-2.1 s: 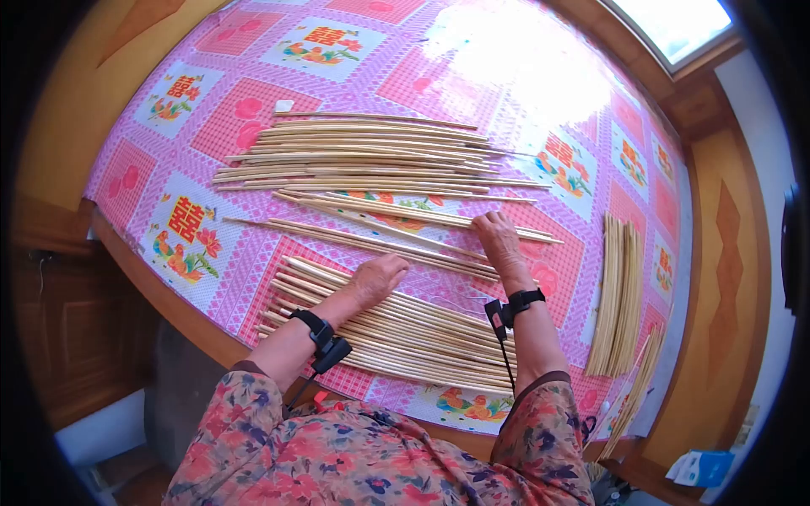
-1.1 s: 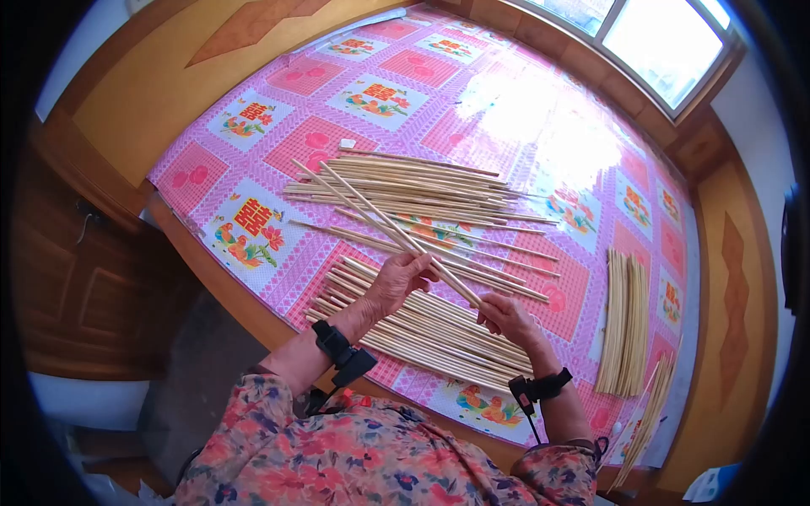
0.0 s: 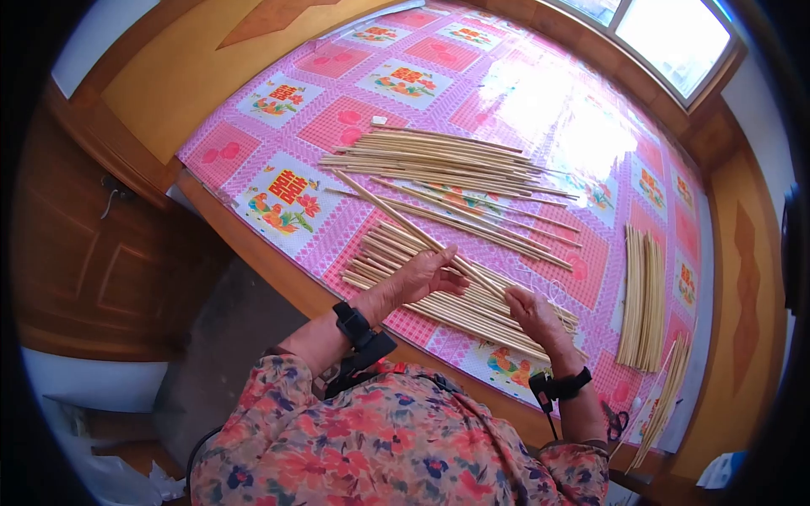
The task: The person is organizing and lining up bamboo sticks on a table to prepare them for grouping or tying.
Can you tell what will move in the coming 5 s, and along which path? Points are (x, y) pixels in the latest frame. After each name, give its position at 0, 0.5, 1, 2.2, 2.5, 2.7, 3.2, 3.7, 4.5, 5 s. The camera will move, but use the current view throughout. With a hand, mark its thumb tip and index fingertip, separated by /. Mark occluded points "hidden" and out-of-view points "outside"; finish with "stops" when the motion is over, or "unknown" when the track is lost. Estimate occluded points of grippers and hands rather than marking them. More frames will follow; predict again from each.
long bamboo stick: (451, 257) (476, 252) (474, 259) (469, 250) (481, 231) (487, 220) (500, 226) (510, 229) (497, 257) (494, 266)
long bamboo stick: (448, 261) (472, 254) (467, 262) (465, 253) (477, 234) (483, 224) (706, 183) (515, 238) (493, 261) (490, 269)
left hand: (453, 249)/(467, 258) (432, 225)/(447, 234) (422, 232)/(431, 231) (452, 233)/(467, 241) (481, 219)/(499, 225) (488, 217)/(508, 219) (483, 213)/(501, 215) (476, 213)/(492, 208) (446, 238)/(456, 236) (442, 248)/(453, 242)
right hand: (509, 295)/(509, 295) (531, 290)/(523, 283) (555, 287)/(545, 280) (514, 276)/(512, 274) (506, 247)/(509, 239) (512, 248)/(514, 242) (647, 178)/(643, 175) (567, 249)/(554, 251) (560, 279)/(554, 278) (557, 285)/(549, 281)

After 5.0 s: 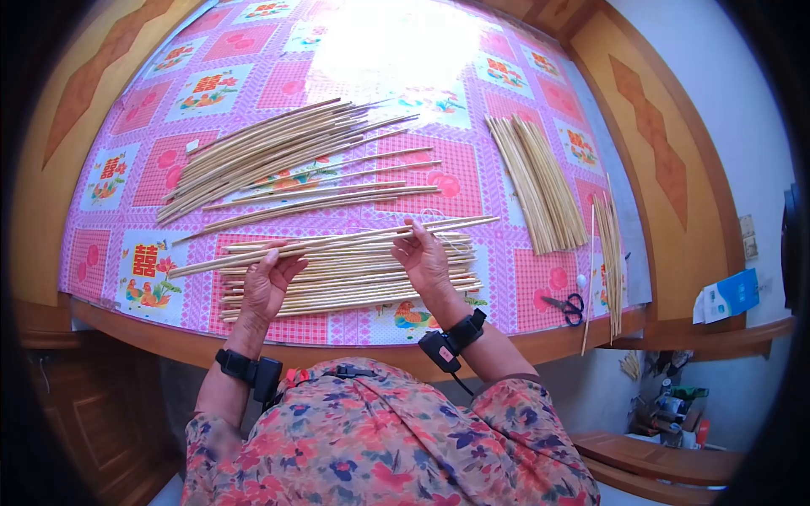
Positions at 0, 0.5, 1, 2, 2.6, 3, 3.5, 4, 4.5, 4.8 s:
left hand: (274, 251)/(283, 239) (274, 250)/(283, 239) (278, 250)/(290, 243) (237, 235)/(249, 241) (236, 239)/(249, 239) (238, 243)/(249, 239) (238, 244)/(246, 243) (260, 234)/(267, 239) (276, 232)/(285, 235) (276, 229)/(284, 235)
right hand: (418, 221)/(408, 220) (421, 226)/(411, 229) (426, 232)/(420, 231) (438, 232)/(431, 230) (430, 229)/(422, 228) (424, 227)/(417, 228) (426, 227)/(419, 227) (425, 227)/(417, 226) (426, 228)/(415, 231) (370, 245)/(369, 233)

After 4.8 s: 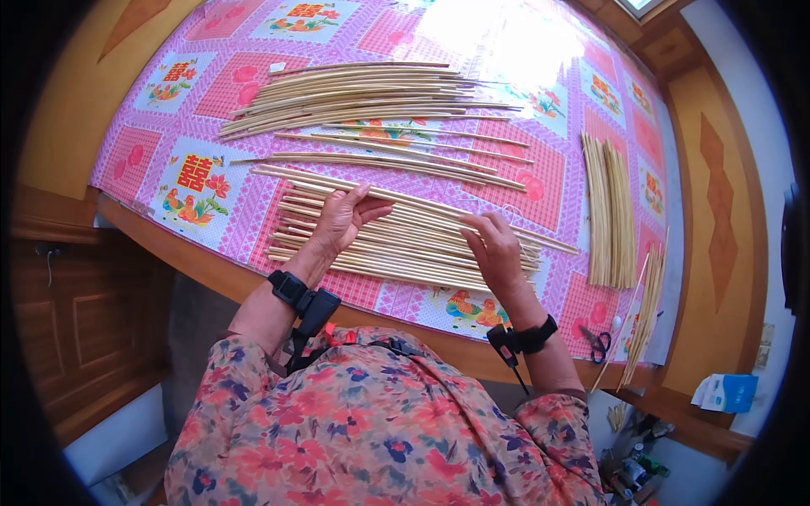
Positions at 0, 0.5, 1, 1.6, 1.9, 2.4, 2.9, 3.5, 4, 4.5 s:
long bamboo stick: (418, 201) (411, 199) (429, 197) (432, 199) (421, 194) (416, 196) (418, 193) (437, 168) (421, 194) (416, 197)
long bamboo stick: (415, 206) (408, 205) (426, 201) (430, 202) (420, 198) (414, 199) (416, 196) (434, 172) (419, 198) (415, 199)
left hand: (363, 180)/(371, 189) (363, 181)/(372, 186) (388, 223)/(389, 216) (406, 244)/(414, 214) stops
right hand: (463, 229)/(467, 217) (441, 212)/(439, 200) (450, 204)/(448, 197) (440, 203)/(437, 197) (438, 203)/(434, 195) (434, 201)/(432, 193) (435, 199)/(433, 191) (458, 182)/(458, 174) (435, 202)/(433, 194) (435, 202)/(431, 194)

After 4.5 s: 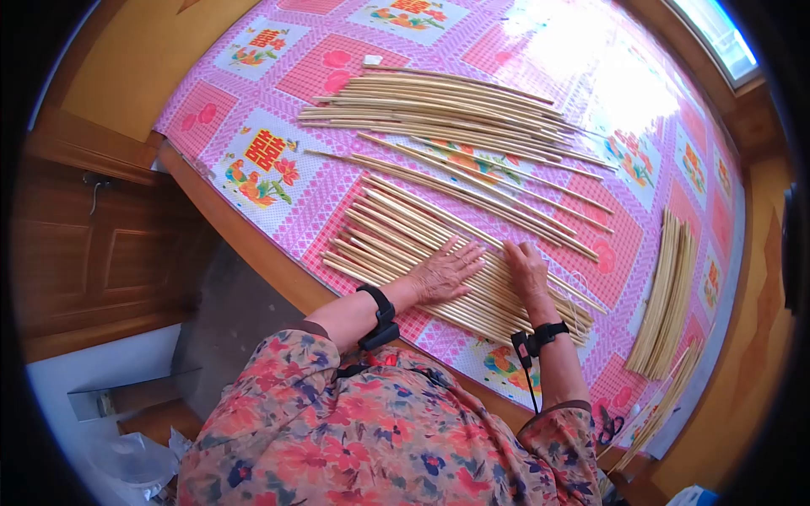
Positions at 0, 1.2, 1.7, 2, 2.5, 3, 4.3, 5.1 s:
long bamboo stick: (491, 240) (500, 245) (493, 241) (494, 241) (499, 242) (522, 242) (497, 229) (516, 287)
long bamboo stick: (489, 243) (498, 248) (491, 244) (492, 244) (497, 245) (520, 246) (500, 234) (518, 292)
white string: (573, 285) (573, 285) (573, 285) (573, 285) (573, 285) (573, 285) (553, 250) (557, 312)
left hand: (468, 286)/(481, 258) (469, 286)/(484, 258) (469, 287)/(483, 258) (471, 278)/(485, 257) (497, 247)/(494, 238) (526, 244)/(509, 250) (481, 236)/(475, 253) (499, 295)/(495, 314)
right hand: (507, 252)/(506, 242) (509, 255)/(510, 246) (510, 253)/(509, 244) (510, 253)/(509, 244) (511, 255)/(509, 244) (537, 252)/(530, 236) (553, 250)/(556, 249) (504, 316)/(503, 310)

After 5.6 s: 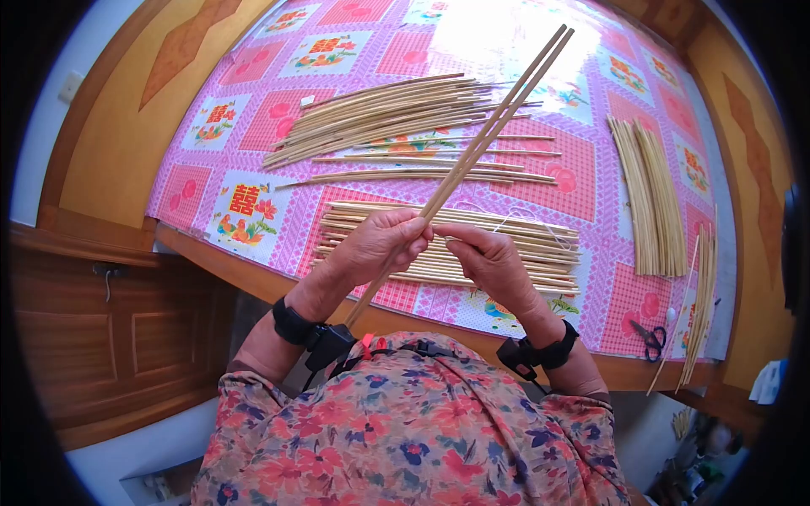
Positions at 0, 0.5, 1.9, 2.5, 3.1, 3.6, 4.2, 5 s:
long bamboo stick: (437, 202) (446, 205) (457, 239) (458, 252) (459, 233) (450, 217) (456, 202) (426, 199)
long bamboo stick: (440, 206) (450, 209) (459, 243) (459, 256) (460, 236) (451, 221) (456, 206) (427, 203)
white string: (506, 220) (503, 221) (513, 224) (477, 226) (519, 220) (517, 218) (546, 230) (459, 201)
left hand: (420, 215)/(429, 234) (422, 226)/(429, 243) (435, 258)/(433, 280) (436, 268)/(430, 273) (441, 246)/(431, 248) (437, 229)/(434, 233) (449, 210)/(437, 210) (448, 199)/(436, 201)
right hand: (450, 243)/(438, 226) (446, 248)/(437, 235) (456, 268)/(450, 262) (455, 260)/(450, 257) (450, 231)/(450, 233) (446, 212)/(443, 203) (467, 207)/(469, 201) (448, 182)/(455, 183)

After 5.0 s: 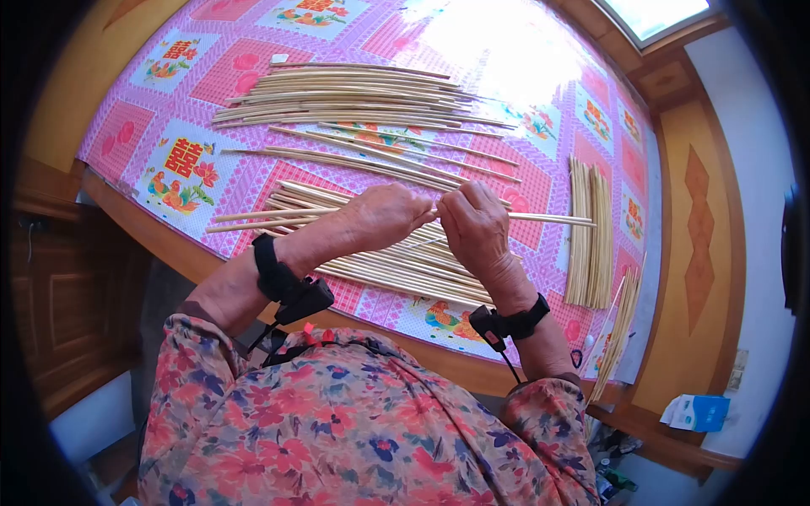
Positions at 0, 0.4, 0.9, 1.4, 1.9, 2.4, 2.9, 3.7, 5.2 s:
long bamboo stick: (411, 213) (409, 227) (395, 195) (398, 179) (396, 200) (401, 189) (398, 193) (400, 200) (399, 202)
long bamboo stick: (411, 218) (409, 231) (393, 199) (396, 183) (394, 203) (400, 192) (397, 196) (398, 203) (398, 206)
white string: (443, 221) (464, 179) (560, 160) (464, 177) (472, 155) stops
left hand: (433, 217)/(415, 214) (426, 230)/(408, 231) (414, 198)/(400, 196) (430, 192)/(417, 189) (411, 206)/(402, 203) (422, 198)/(408, 196) (416, 200)/(404, 198) (411, 205)/(403, 203) (402, 218)/(414, 199)
right hand: (443, 204)/(451, 207) (528, 133)/(522, 133) (683, 102)/(677, 98) (440, 187)/(435, 184) (534, 111)/(534, 113) (430, 195)/(429, 189) (496, 123)/(495, 123) (424, 198)/(423, 195) (422, 181)/(427, 180)

